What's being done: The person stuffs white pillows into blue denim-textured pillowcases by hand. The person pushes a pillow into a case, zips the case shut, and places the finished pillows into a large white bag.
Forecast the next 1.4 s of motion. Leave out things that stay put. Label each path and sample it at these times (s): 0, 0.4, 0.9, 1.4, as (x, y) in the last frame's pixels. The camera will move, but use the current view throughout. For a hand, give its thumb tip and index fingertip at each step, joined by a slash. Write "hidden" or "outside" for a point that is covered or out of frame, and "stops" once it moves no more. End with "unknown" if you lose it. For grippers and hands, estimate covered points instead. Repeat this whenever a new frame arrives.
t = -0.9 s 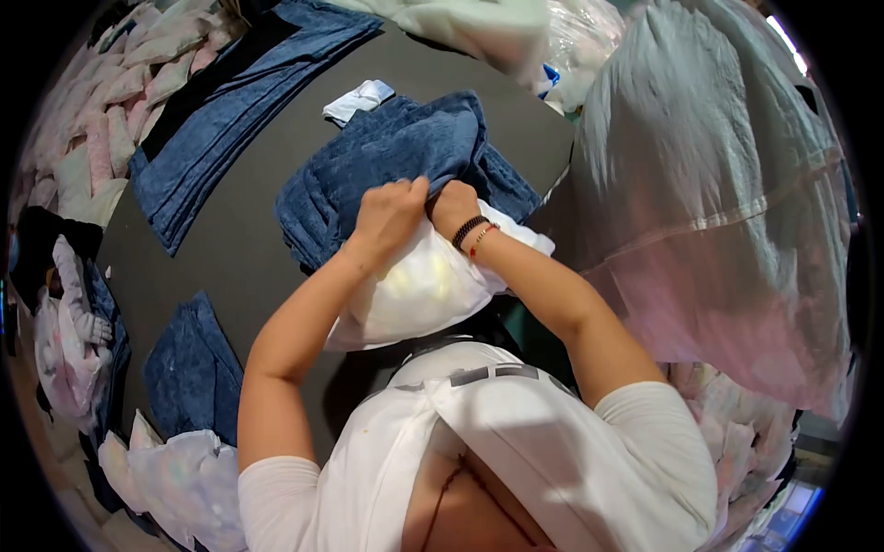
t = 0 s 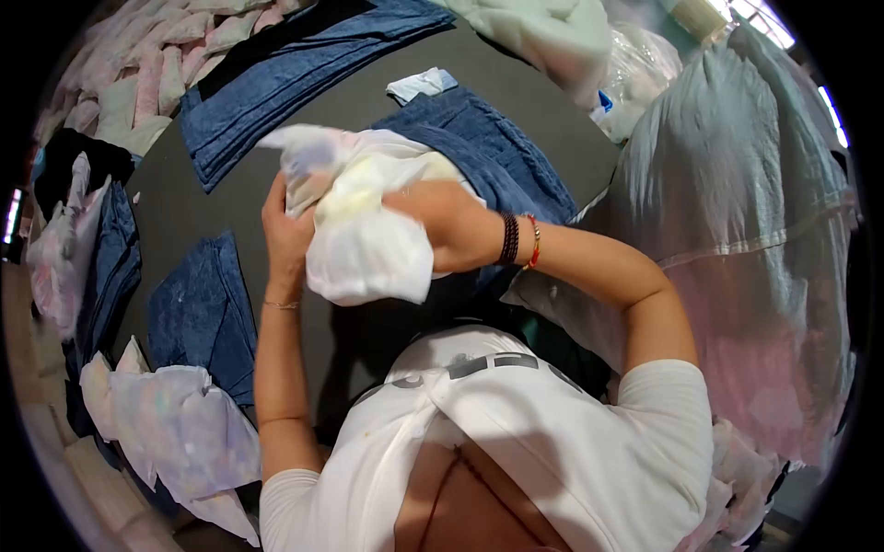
white pastel-patterned pillow: (370, 214) (403, 199) (455, 185) (379, 183)
blue denim-textured pillowcase: (470, 152) (463, 260) (430, 247) (385, 229)
left hand: (324, 188)/(314, 165) (317, 167)/(319, 141) (403, 170)/(398, 165) (315, 185)/(310, 171)
right hand: (397, 255)/(386, 208) (424, 187)/(400, 136) (472, 204)/(462, 176) (345, 191)/(361, 179)

